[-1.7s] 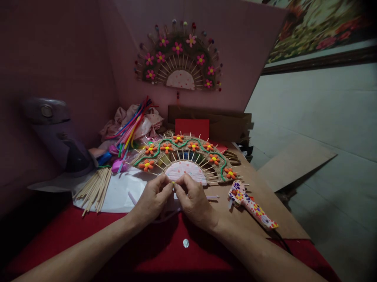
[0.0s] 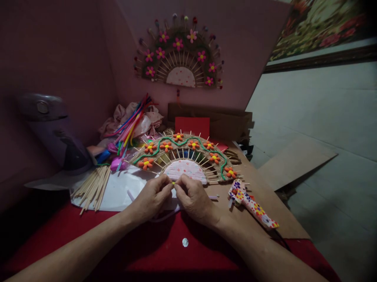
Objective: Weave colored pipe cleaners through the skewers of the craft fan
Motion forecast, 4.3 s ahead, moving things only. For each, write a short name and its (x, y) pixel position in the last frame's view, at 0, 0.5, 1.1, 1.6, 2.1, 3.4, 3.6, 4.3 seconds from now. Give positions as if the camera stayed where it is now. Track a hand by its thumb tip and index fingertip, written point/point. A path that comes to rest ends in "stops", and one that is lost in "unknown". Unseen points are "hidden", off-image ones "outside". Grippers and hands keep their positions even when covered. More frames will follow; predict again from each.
small yellow-green pipe cleaner ball: (174, 183) (174, 184) (174, 178) (174, 179) (173, 181) (172, 175) stops
flower-patterned hot glue gun: (250, 204) (250, 204) (250, 204) (250, 204) (250, 204) (250, 204) (244, 194) (255, 196)
left hand: (175, 184)/(171, 192) (175, 184)/(172, 193) (174, 175)/(171, 185) (174, 176)/(173, 188) (176, 179)/(171, 191) (174, 177)/(172, 179) (175, 178)/(172, 179) (176, 176)/(172, 184)
right hand: (177, 185)/(176, 192) (178, 186)/(177, 193) (177, 179)/(174, 184) (175, 179)/(173, 182) (174, 180)/(175, 184) (219, 183)/(208, 174) (246, 198)/(241, 186) (254, 210)/(248, 193)

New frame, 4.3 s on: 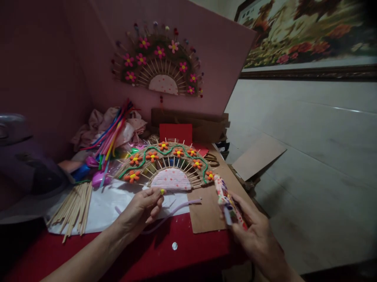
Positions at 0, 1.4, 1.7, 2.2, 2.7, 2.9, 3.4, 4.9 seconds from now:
flower-patterned hot glue gun: (229, 201) (186, 203) stops
right hand: (228, 212)/(224, 198) (178, 212)/(181, 233) (177, 213)/(181, 232) (177, 213)/(183, 232) (177, 214)/(184, 233) (177, 213)/(183, 232) (177, 211)/(181, 231) (178, 213)/(183, 236)

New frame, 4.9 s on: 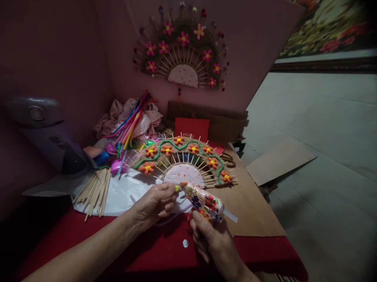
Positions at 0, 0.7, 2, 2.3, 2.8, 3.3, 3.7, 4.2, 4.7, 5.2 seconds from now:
small yellow-green pipe cleaner ball: (177, 188) (176, 187) (126, 143) (128, 146) (132, 148) (132, 149) (132, 150) stops
flower-patterned hot glue gun: (204, 203) (249, 194) (252, 211) stops
left hand: (179, 186)/(179, 193) (177, 186)/(176, 191) (130, 140)/(127, 143) (133, 144)/(129, 147) (136, 149)/(134, 151) (135, 149)/(134, 151) (135, 151)/(134, 151) (135, 151)/(134, 151) stops
right hand: (193, 211)/(196, 236) (242, 201)/(244, 196) (160, 172)/(163, 174) stops

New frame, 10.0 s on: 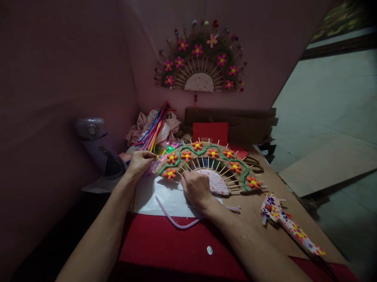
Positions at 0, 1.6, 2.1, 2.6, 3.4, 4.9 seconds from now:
lavender pipe cleaner: (187, 226) (187, 226) (166, 215) (179, 208) (196, 162) (188, 167)

